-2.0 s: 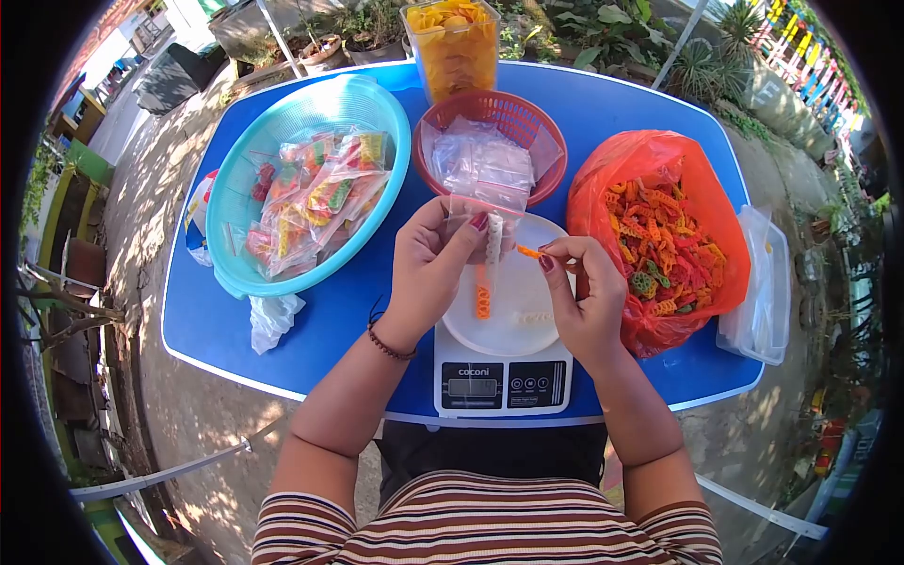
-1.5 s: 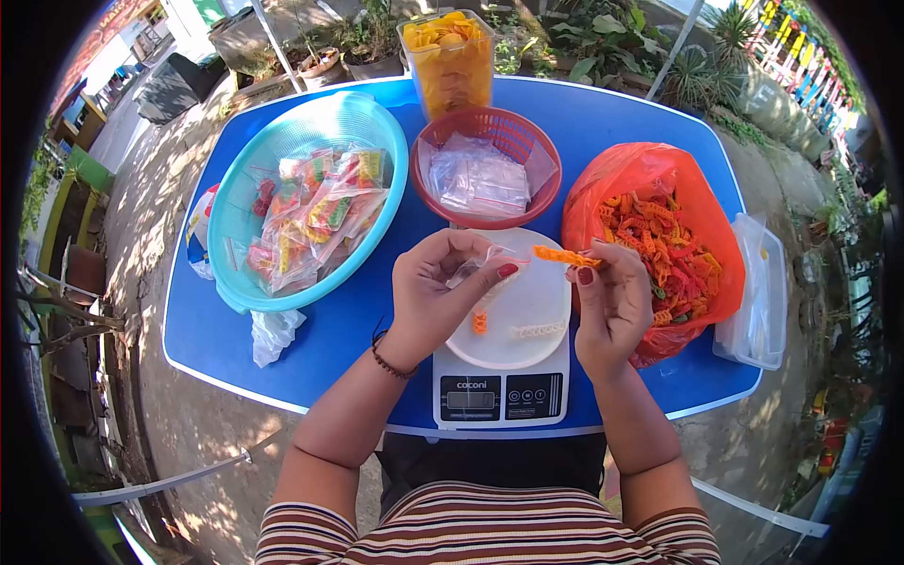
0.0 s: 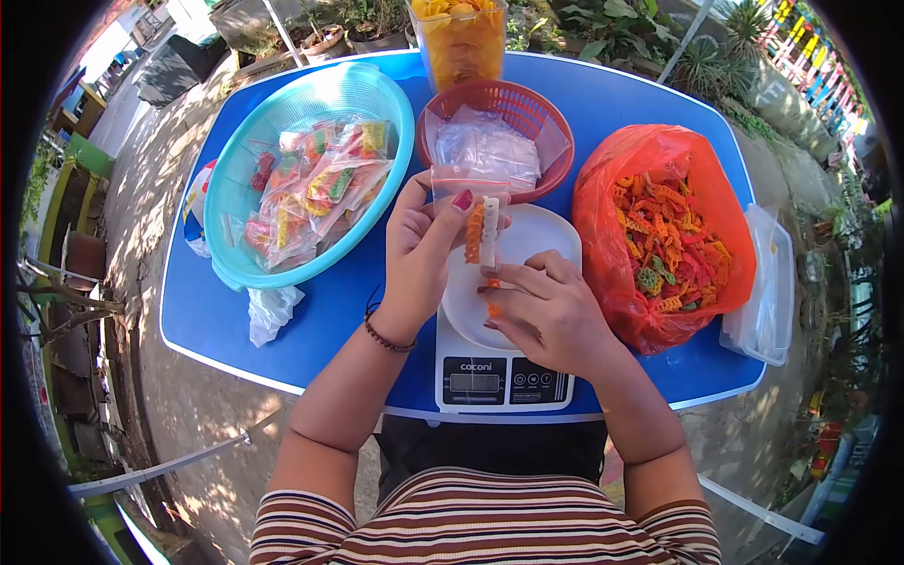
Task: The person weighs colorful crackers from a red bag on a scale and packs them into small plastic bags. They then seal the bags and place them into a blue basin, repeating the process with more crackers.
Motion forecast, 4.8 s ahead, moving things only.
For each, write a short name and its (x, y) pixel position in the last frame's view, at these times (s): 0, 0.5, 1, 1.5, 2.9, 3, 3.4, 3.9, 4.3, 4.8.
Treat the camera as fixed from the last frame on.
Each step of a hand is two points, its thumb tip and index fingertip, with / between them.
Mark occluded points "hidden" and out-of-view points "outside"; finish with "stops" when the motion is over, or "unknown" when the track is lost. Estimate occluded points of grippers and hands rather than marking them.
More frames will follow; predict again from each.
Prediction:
small clear zip bag: (473, 223) (483, 232) (510, 275) (522, 278) (481, 240) (485, 240) (502, 244) (518, 269) stops
orange lattice cracker: (473, 236) (493, 256) hidden hidden hidden hidden hidden hidden hidden hidden
orange lattice cracker: (493, 298) (576, 247) (578, 240) (557, 250) (478, 262) (484, 258) hidden hidden hidden hidden
white lattice cracker: (548, 311) (548, 311) (548, 311) (548, 311) (551, 298) (558, 299) (597, 240) (566, 251) hidden hidden
left hand: (461, 196)/(465, 175) (477, 214)/(481, 194) (528, 281)/(526, 268) (531, 268)/(545, 267) (467, 201)/(500, 202) (478, 209)/(504, 203) (511, 237)/(513, 213) (531, 271)/(537, 237) (528, 267)/(539, 251) (519, 256)/(526, 238)
right hand: (498, 325)/(494, 299) (603, 250)/(615, 234) (602, 251)/(622, 228) (586, 257)/(601, 239) (540, 304)/(536, 285) (544, 291)/(535, 272) (608, 242)/(612, 218) (578, 255)/(589, 235) (542, 285)/(539, 264) (558, 267)/(568, 262)

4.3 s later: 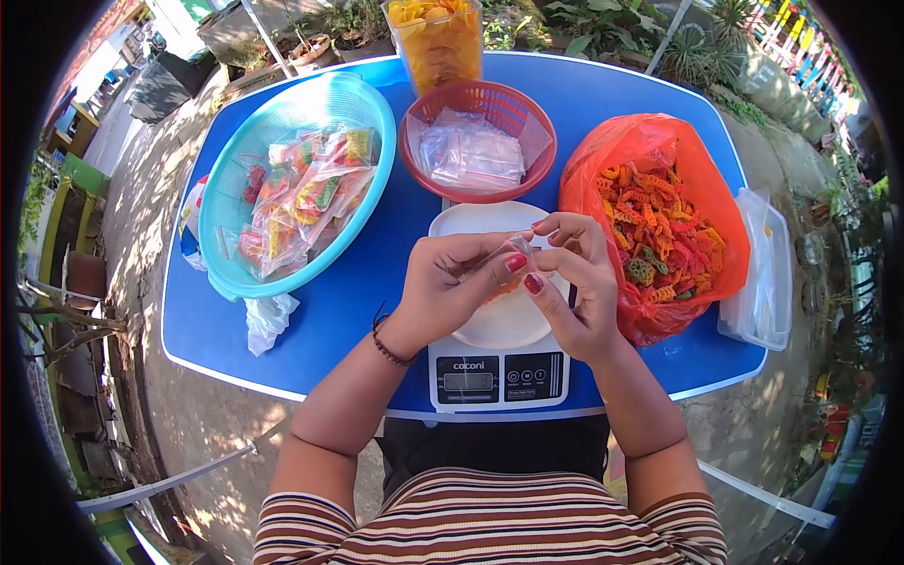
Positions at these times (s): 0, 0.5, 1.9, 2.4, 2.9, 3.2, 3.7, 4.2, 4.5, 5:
small clear zip bag: (511, 268) (513, 263) (535, 259) (440, 206) (283, 160) stops
left hand: (512, 264)/(523, 247) (502, 253)/(508, 235) (505, 265)/(503, 254) (361, 243)/(352, 230) (377, 304)/(352, 263) (476, 377)/(458, 320) (493, 383)/(455, 299) (492, 385)/(431, 290) (492, 385)/(426, 285) unknown
right hand: (526, 281)/(522, 260) (541, 262)/(552, 256) (537, 276)/(540, 269) (430, 237)/(421, 226) (407, 308)/(379, 269) (516, 348)/(519, 305) (518, 347)/(541, 287) (521, 345)/(544, 282) stops

